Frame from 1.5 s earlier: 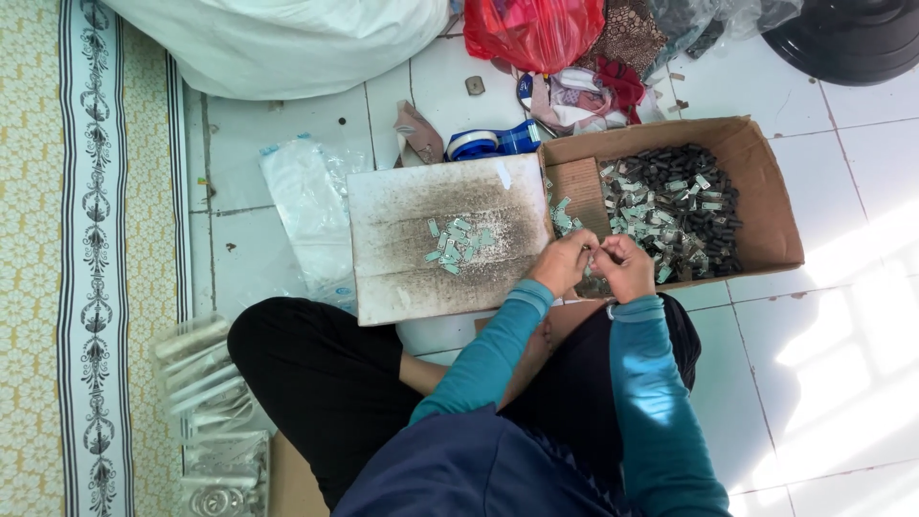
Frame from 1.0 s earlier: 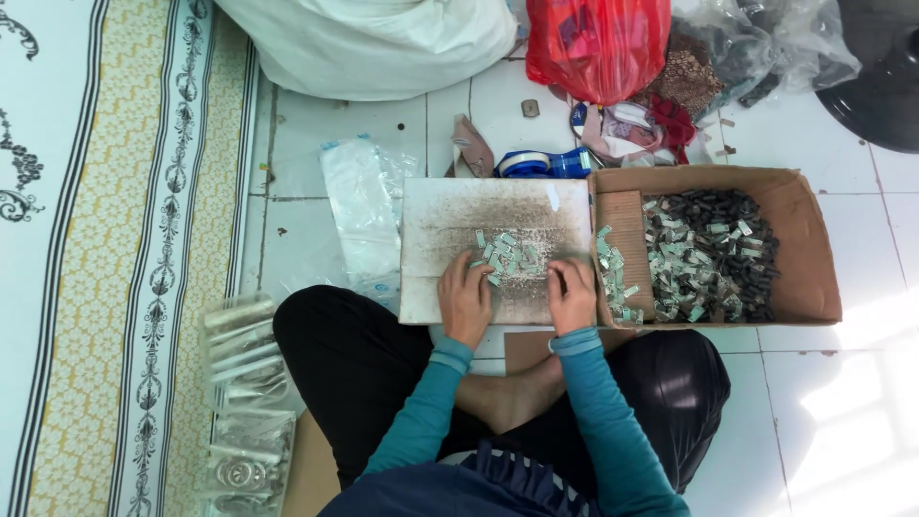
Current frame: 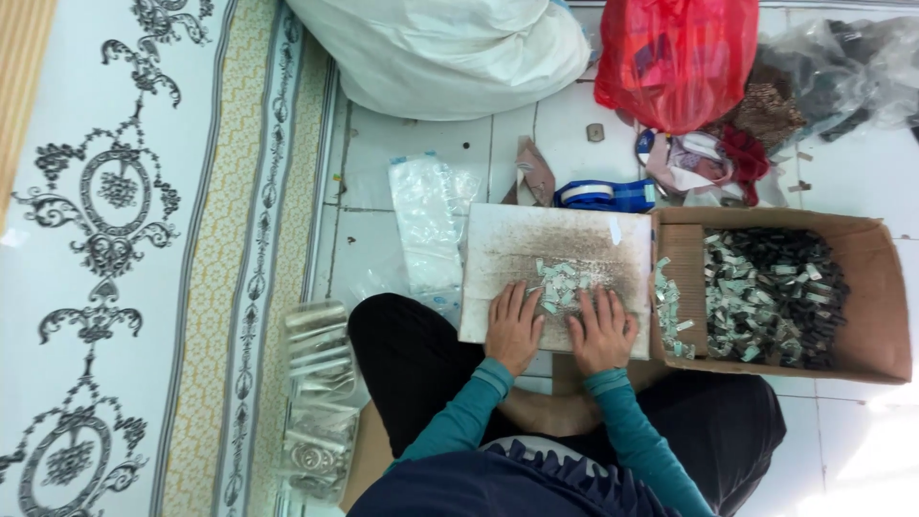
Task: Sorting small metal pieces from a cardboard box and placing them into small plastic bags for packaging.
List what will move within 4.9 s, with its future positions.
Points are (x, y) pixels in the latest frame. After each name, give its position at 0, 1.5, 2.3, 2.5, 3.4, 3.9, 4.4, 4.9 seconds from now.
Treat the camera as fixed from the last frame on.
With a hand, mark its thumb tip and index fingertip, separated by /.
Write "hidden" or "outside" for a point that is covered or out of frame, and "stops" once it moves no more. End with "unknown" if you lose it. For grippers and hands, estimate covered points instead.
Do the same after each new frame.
small clear plastic bag: hidden (495, 329) (476, 323) (479, 319) (499, 311) (496, 320) (513, 322) (508, 311)
left hand: (542, 310)/(539, 287) (474, 321)/(481, 318) (450, 285)/(459, 291) (456, 286)/(464, 295) (499, 323)/(498, 291) (487, 327)/(490, 295) (497, 326)/(502, 298) (507, 322)/(500, 285)
right hand: (567, 315)/(580, 288) (563, 291)/(536, 275) (543, 306)/(548, 295) (497, 328)/(495, 325) (502, 334)/(504, 331) (529, 325)/(532, 329) (525, 321)/(525, 320) (521, 322)/(522, 315)

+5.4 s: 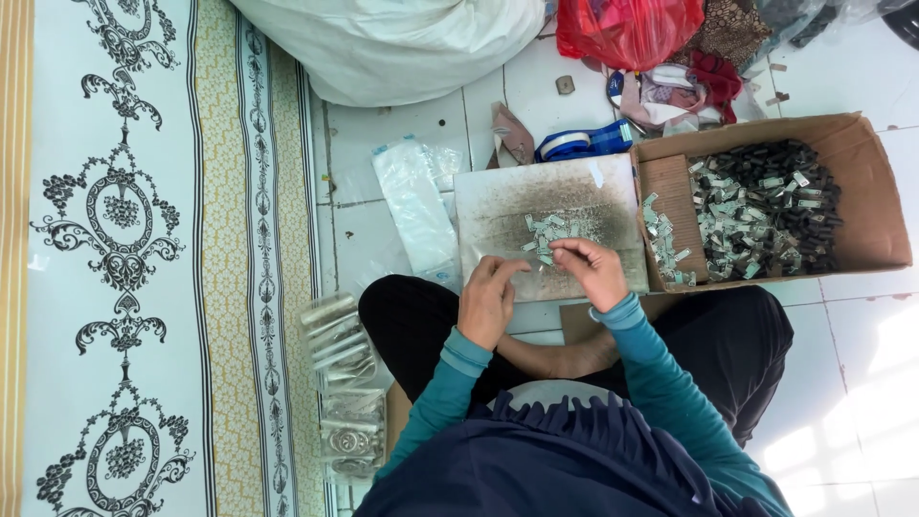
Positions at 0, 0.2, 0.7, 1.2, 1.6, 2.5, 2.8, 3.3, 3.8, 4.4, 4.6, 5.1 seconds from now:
small clear plastic bag: (523, 279) (521, 255) (512, 242) (508, 240) (507, 237) (519, 280) (516, 282) (521, 277) (498, 255) (521, 253) (511, 249) (524, 268)
small metal piece: hidden hidden (574, 243) (562, 212) hidden hidden hidden hidden hidden hidden hidden hidden
small metal piece: hidden hidden hidden hidden hidden hidden (574, 236) (548, 241) hidden hidden hidden hidden
left hand: (508, 271)/(514, 255) (513, 257)/(527, 243) (501, 236)/(506, 213) (487, 234)/(499, 205) (481, 239)/(499, 199) (512, 266)/(521, 240) (513, 265)/(522, 239) (510, 260)/(519, 232) (467, 265)/(483, 217) (500, 252)/(504, 220) (485, 261)/(496, 215) (506, 259)/(508, 231)
right hand: (555, 252)/(551, 245) (576, 243)/(578, 233) (575, 249)/(579, 244) (560, 219)/(557, 206) (577, 238)/(580, 222) (571, 238)/(581, 225) (565, 241)/(569, 235) (547, 251)/(545, 239) (537, 227)/(542, 223) (539, 223)/(541, 215) (536, 218)/(538, 210) (544, 219)/(539, 210)

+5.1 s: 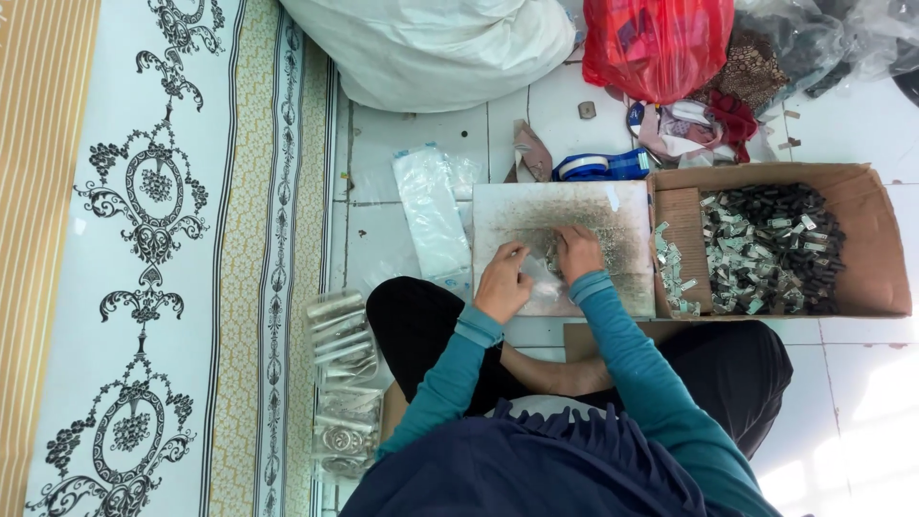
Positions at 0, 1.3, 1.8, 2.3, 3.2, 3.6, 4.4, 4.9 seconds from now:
small clear plastic bag: (538, 281) (539, 259) (528, 270) (537, 269) (525, 268) (534, 280) (551, 276) (540, 260)
left hand: (522, 271)/(527, 243) (526, 264)/(529, 235) (502, 277)/(512, 228) (518, 267)/(525, 231) (504, 270)/(521, 229) (519, 263)/(529, 239) (537, 267)/(552, 234) (511, 267)/(535, 225)
right hand: (559, 235)/(555, 226) (560, 251)/(565, 246) (553, 249)/(560, 233) (549, 255)/(558, 246) (564, 247)/(562, 238) (561, 253)/(564, 249) (555, 260)/(551, 227) (562, 242)/(563, 226)

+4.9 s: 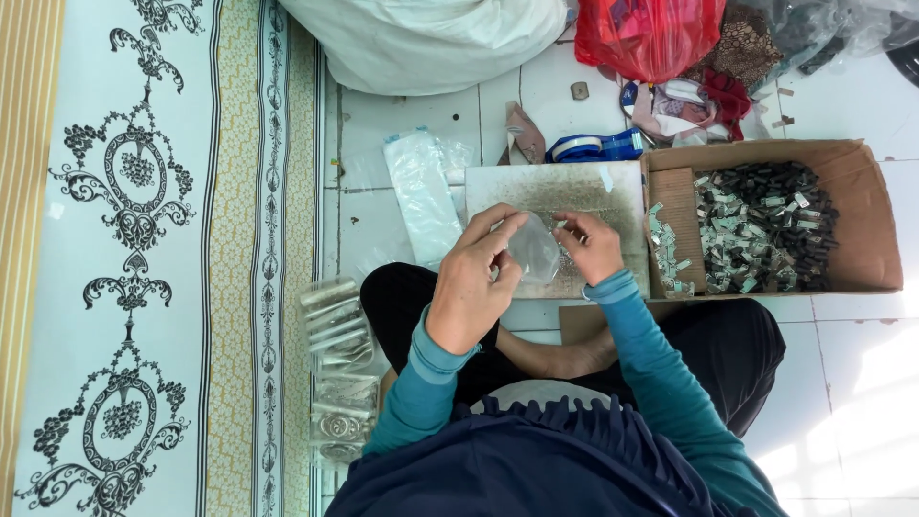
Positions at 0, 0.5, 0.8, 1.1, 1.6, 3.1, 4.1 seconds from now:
small clear plastic bag: (533, 250) (545, 264) (539, 257) (534, 253) (536, 259) (559, 257) (518, 243)
small metal piece: hidden (579, 250) (542, 242) hidden hidden hidden hidden
small metal piece: hidden hidden hidden hidden hidden (596, 243) (515, 244)
left hand: (504, 257)/(526, 214) (527, 259)/(535, 233) (526, 259)/(532, 233) (514, 256)/(528, 218) (505, 253)/(518, 212) (545, 261)/(557, 233) (495, 252)/(506, 205)
right hand: (557, 231)/(557, 215) (567, 243)/(565, 237) (543, 249)/(541, 237) (565, 239)/(562, 230) (564, 248)/(568, 243) (584, 242)/(588, 238) (574, 243)/(581, 245)

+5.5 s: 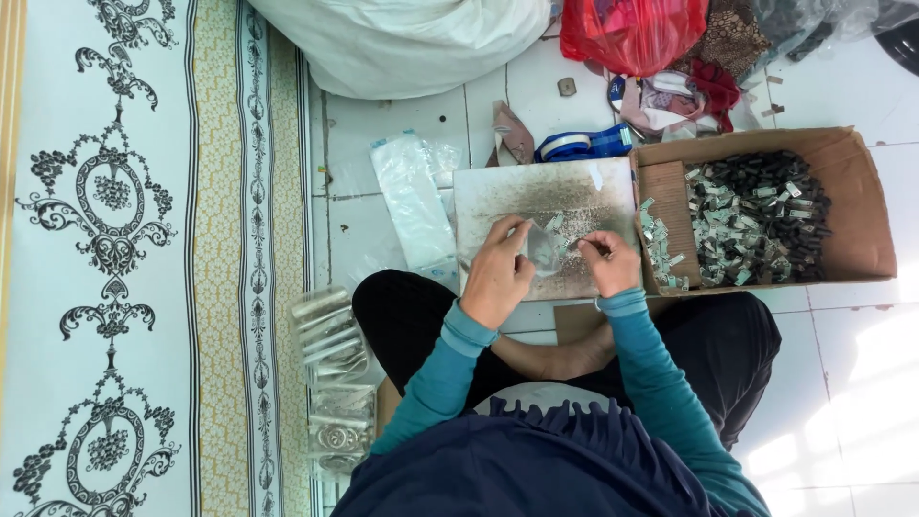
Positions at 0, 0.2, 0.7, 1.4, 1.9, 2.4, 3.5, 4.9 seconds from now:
small metal piece: (577, 244) (577, 236) (570, 220) hidden hidden hidden hidden hidden
small metal piece: hidden hidden hidden hidden (586, 255) (575, 218) hidden hidden
right hand: (579, 245)/(584, 239) (587, 237)/(591, 231) (574, 228)/(570, 219) (563, 256)/(573, 256) (569, 257)/(576, 256) (574, 225)/(576, 222) (569, 238)/(575, 238) (566, 256)/(575, 250)

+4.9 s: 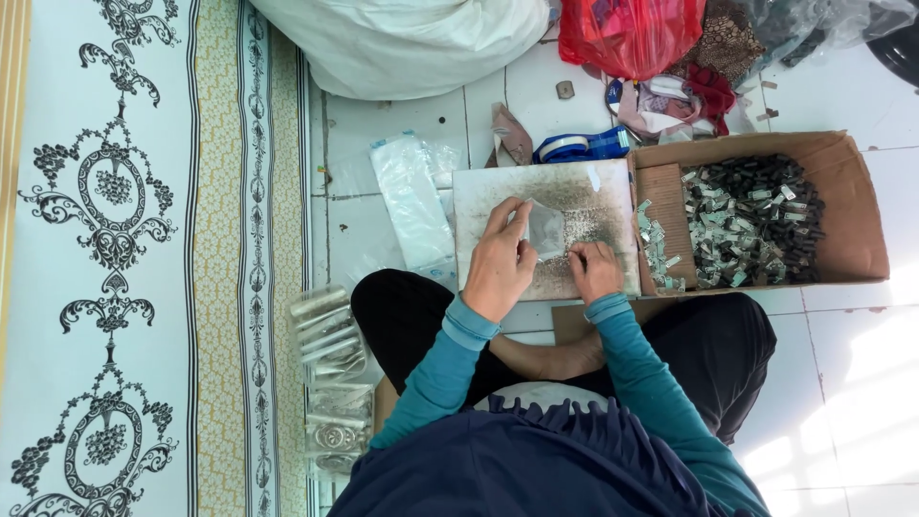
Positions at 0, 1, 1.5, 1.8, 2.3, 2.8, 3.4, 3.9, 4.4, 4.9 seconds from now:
small clear plastic bag: (543, 233) (536, 231) (536, 236) (539, 235) (532, 230) (537, 239) (541, 232) (534, 236) (543, 221) (537, 213)
left hand: (521, 239)/(528, 197) (512, 241)/(517, 195) (518, 241)/(522, 204) (521, 241)/(523, 204) (508, 240)/(513, 190) (517, 245)/(521, 207) (516, 243)/(523, 193) (512, 241)/(515, 201) (523, 231)/(527, 188) (513, 226)/(518, 176)
right hand: (566, 256)/(575, 249) (562, 233)/(564, 224) (557, 250)/(562, 244) (556, 233)/(561, 228) (552, 244)/(554, 229) (553, 252)/(558, 246) (572, 212)/(575, 200) (553, 228)/(563, 214) (575, 223)/(579, 215) (554, 222)/(552, 213)

